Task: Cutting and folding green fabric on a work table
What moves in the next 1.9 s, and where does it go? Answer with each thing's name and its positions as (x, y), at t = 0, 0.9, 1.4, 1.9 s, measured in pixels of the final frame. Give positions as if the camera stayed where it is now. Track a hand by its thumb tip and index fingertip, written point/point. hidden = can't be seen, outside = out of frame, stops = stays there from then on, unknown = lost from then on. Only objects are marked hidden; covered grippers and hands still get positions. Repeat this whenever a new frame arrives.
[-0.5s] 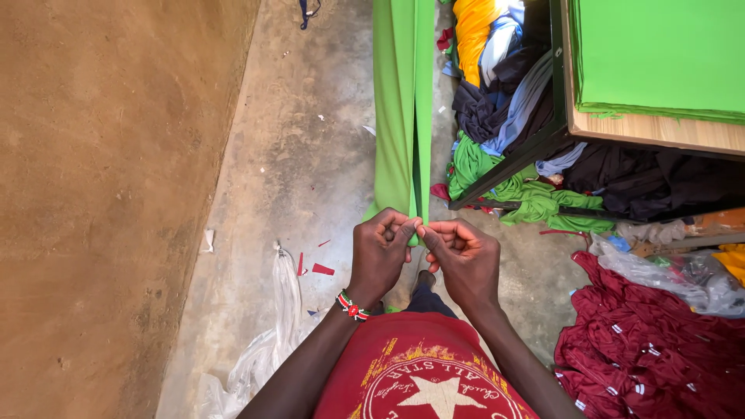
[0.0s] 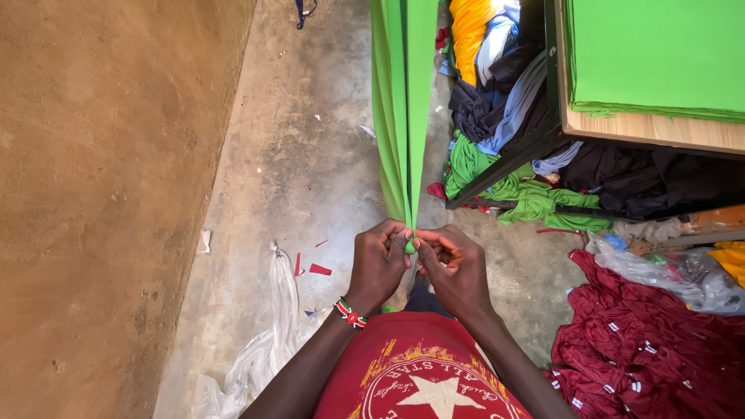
left hand: (407, 229)/(413, 241) (407, 233)/(412, 250) (405, 240)/(415, 248) (424, 207)/(423, 222)
right hand: (416, 239)/(416, 232) (413, 250)/(414, 244) (413, 251)/(412, 249) (435, 200)/(423, 186)

